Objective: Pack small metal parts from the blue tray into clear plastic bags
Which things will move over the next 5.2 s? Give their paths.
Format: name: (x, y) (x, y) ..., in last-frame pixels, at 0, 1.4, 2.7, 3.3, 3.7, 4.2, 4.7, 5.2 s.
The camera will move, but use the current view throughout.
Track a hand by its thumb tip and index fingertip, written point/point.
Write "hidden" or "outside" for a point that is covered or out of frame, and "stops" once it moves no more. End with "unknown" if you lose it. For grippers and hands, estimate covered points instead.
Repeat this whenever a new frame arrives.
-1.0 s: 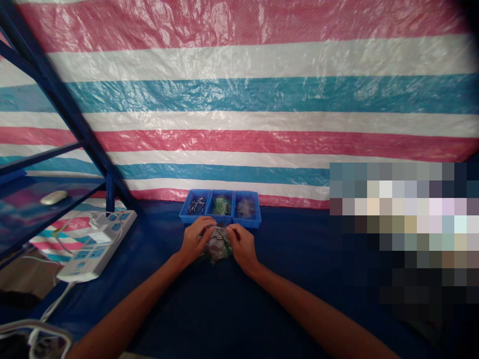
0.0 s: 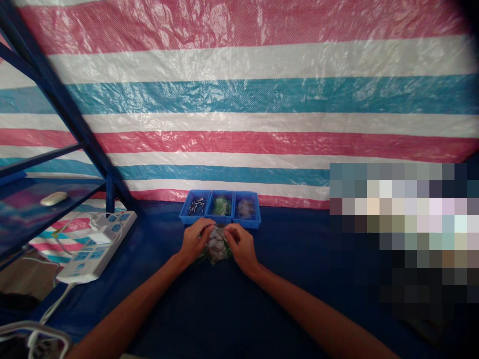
left hand: (212, 229)/(214, 226) (215, 232)/(218, 229) (213, 230)/(217, 226) (215, 232)/(214, 236) (214, 231)/(209, 242) (214, 231)/(215, 234) (217, 233)/(218, 228) (215, 231)/(217, 229)

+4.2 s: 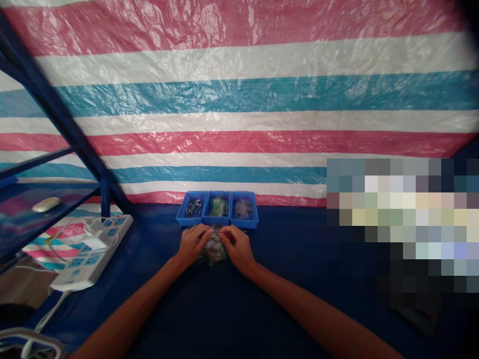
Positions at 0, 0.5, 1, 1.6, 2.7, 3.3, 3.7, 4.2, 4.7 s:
left hand: (211, 232)/(212, 235) (215, 234)/(215, 229) (212, 232)/(215, 230) (209, 230)/(216, 228) (206, 222)/(209, 217) (209, 232)/(213, 229) (213, 240)/(212, 241) (213, 236)/(213, 235) (210, 230)/(212, 229)
right hand: (222, 235)/(220, 237) (224, 233)/(221, 236) (227, 231)/(222, 227) (229, 231)/(225, 227) (224, 233)/(220, 235) (226, 235)/(225, 236) (221, 241)/(221, 241) (224, 234)/(223, 235) (224, 232)/(222, 232)

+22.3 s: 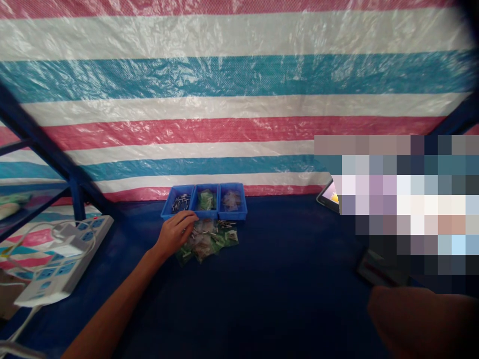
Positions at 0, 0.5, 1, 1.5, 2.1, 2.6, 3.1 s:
left hand: (192, 224)/(199, 221) (191, 225)/(199, 221) (195, 227)/(202, 223) (199, 231)/(202, 227) (200, 232)/(204, 229) (196, 225)/(196, 207) (199, 227)/(198, 225)

